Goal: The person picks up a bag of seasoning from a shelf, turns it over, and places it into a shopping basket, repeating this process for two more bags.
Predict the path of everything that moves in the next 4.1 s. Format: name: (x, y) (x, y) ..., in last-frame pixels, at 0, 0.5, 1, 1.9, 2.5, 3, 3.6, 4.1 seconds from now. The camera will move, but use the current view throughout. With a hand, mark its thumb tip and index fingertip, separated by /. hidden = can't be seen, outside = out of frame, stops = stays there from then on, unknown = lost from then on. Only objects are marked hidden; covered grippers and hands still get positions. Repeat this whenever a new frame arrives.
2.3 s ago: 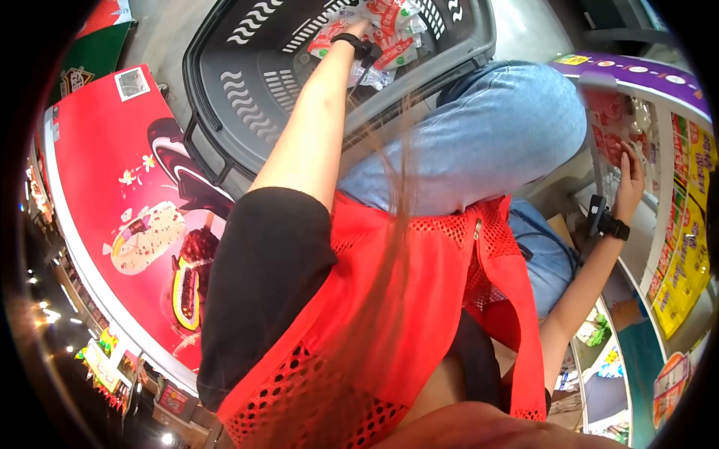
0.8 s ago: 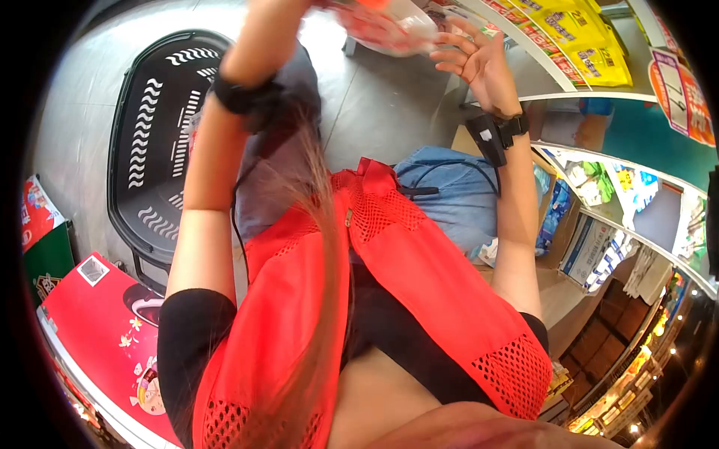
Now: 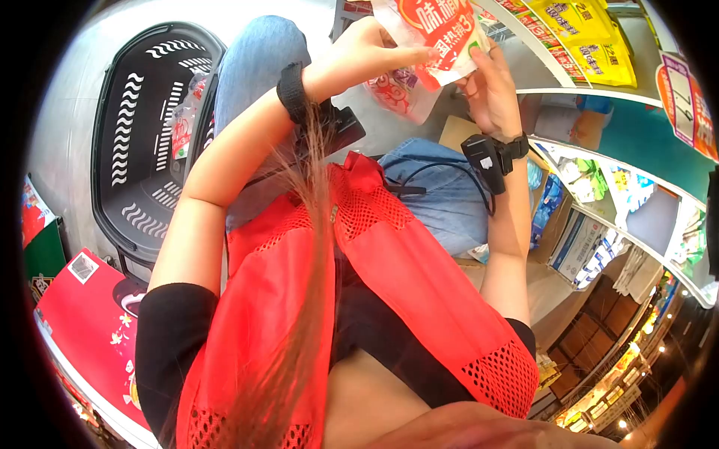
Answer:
red and white MSG seasoning bag: (435, 34) (475, 31) (453, 41) (418, 75) (423, 41) (415, 42) stops
red and white MSG seasoning bag: (402, 93) (368, 66) (361, 74) (364, 110) (365, 89) (368, 86) (364, 85) (371, 85)
left hand: (428, 53)/(426, 46) outside/(386, 13) (396, 14)/(369, 33) (401, 66)/(384, 57) (402, 32)/(382, 33) stops
right hand: (475, 48)/(471, 28) (515, 49)/(527, 27) (507, 53)/(510, 26) (414, 87)/(410, 53) (440, 57)/(466, 32) (427, 56)/(440, 35) (419, 61)/(428, 43) (423, 58)/(436, 40)

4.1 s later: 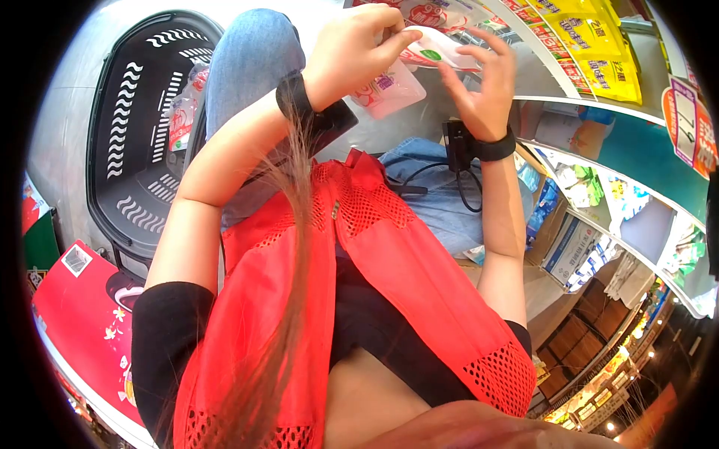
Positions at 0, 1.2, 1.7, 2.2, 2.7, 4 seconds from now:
red and white MSG seasoning bag: (386, 89) (397, 90) (398, 91) (394, 90) (399, 91) (401, 85)
right hand: (439, 64)/(454, 47) (444, 65)/(449, 50) (438, 69)/(448, 62) (409, 90)/(437, 51) (440, 68)/(455, 62) (564, 258)/(554, 205)

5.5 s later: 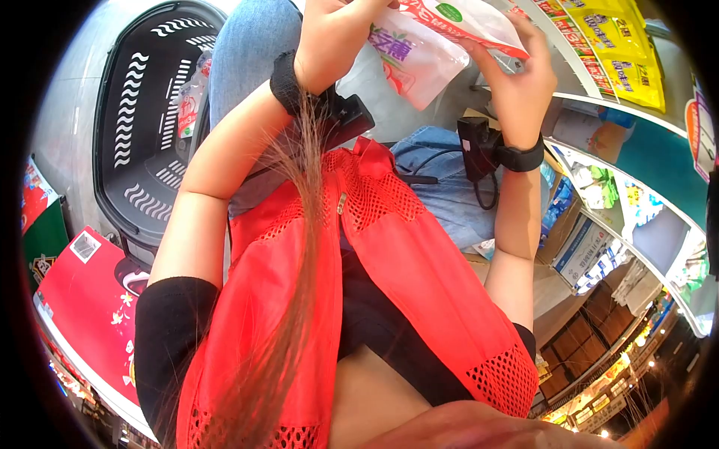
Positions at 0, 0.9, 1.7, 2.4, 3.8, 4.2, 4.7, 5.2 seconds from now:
red and white MSG seasoning bag: (461, 21) (455, 46) (413, 14) (439, 12) (524, 28) (512, 24) (517, 23) (518, 22)
red and white MSG seasoning bag: (413, 61) (389, 77) (389, 67) (372, 79) (382, 93) stops
left hand: outside (446, 22)/(428, 11) outside/(416, 8) (422, 15)/(394, 21) (425, 32)/(404, 29) (424, 36)/(404, 32) (425, 35)/(404, 32) (431, 33)/(407, 30)
right hand: (473, 34)/(511, 12) (487, 42)/(487, 30) (433, 54)/(427, 59) (489, 29)/(477, 25) (546, 21)/(551, 26) (537, 14)/(546, 20) (537, 14)/(548, 22) (536, 17)/(550, 26)

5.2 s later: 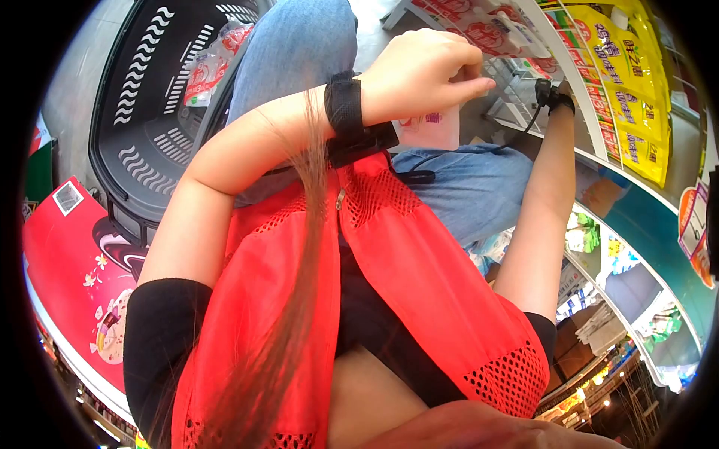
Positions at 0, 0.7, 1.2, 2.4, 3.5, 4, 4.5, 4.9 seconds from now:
red and white MSG seasoning bag: (429, 125) (452, 96) (464, 74) (479, 74) (479, 89) stops
left hand: (487, 82)/(464, 70) (492, 36)/(464, 46) (472, 5)/(476, 22) (482, 85)/(488, 33) (479, 86)/(487, 63) (478, 86)/(480, 62) (477, 81)/(473, 62) (471, 83)/(464, 65)
right hand: (564, 66)/(575, 76) (549, 72)/(555, 73) (463, 114)/(456, 68) (478, 84)/(445, 84) (502, 76)/(472, 68) (502, 77)/(471, 69) (499, 80)/(469, 70) (493, 83)/(465, 70)

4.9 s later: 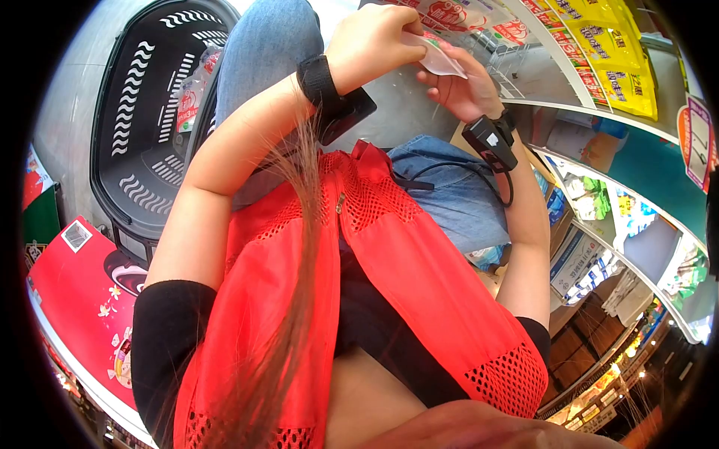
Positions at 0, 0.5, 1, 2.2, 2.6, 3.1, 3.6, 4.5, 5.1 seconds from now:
red and white MSG seasoning bag: (437, 55) (438, 54) (438, 54) (428, 51) (431, 50) (433, 51) (432, 51) (451, 51) (475, 40)
left hand: (423, 44)/(413, 31) (422, 44)/(413, 31) (427, 46)/(419, 27) (416, 38)/(400, 28) (416, 36)/(400, 28) (421, 38)/(403, 29) (419, 35)/(400, 29) (434, 37)/(430, 27) (416, 53)/(414, 42)
right hand: (450, 44)/(422, 39) (450, 43)/(420, 40) (448, 44)/(419, 40) (442, 30)/(407, 28) (444, 30)/(411, 32) (446, 32)/(412, 33) (441, 33)/(408, 32) (459, 23)/(435, 28) (512, 46)/(505, 42)

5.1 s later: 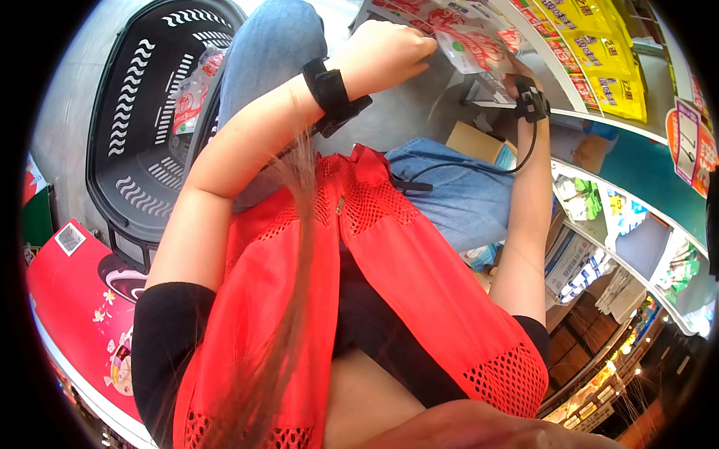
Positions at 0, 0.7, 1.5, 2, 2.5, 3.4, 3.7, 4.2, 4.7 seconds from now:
red and white MSG seasoning bag: (472, 47) hidden hidden hidden hidden (493, 43) stops
left hand: (422, 60)/(419, 49) (430, 63)/(418, 55) (427, 64)/(412, 58) (427, 66)/(412, 60) (429, 67)/(414, 61) (192, 64)/(193, 68) (196, 123)/(197, 132) (204, 130)/(204, 138) (201, 130)/(201, 137)

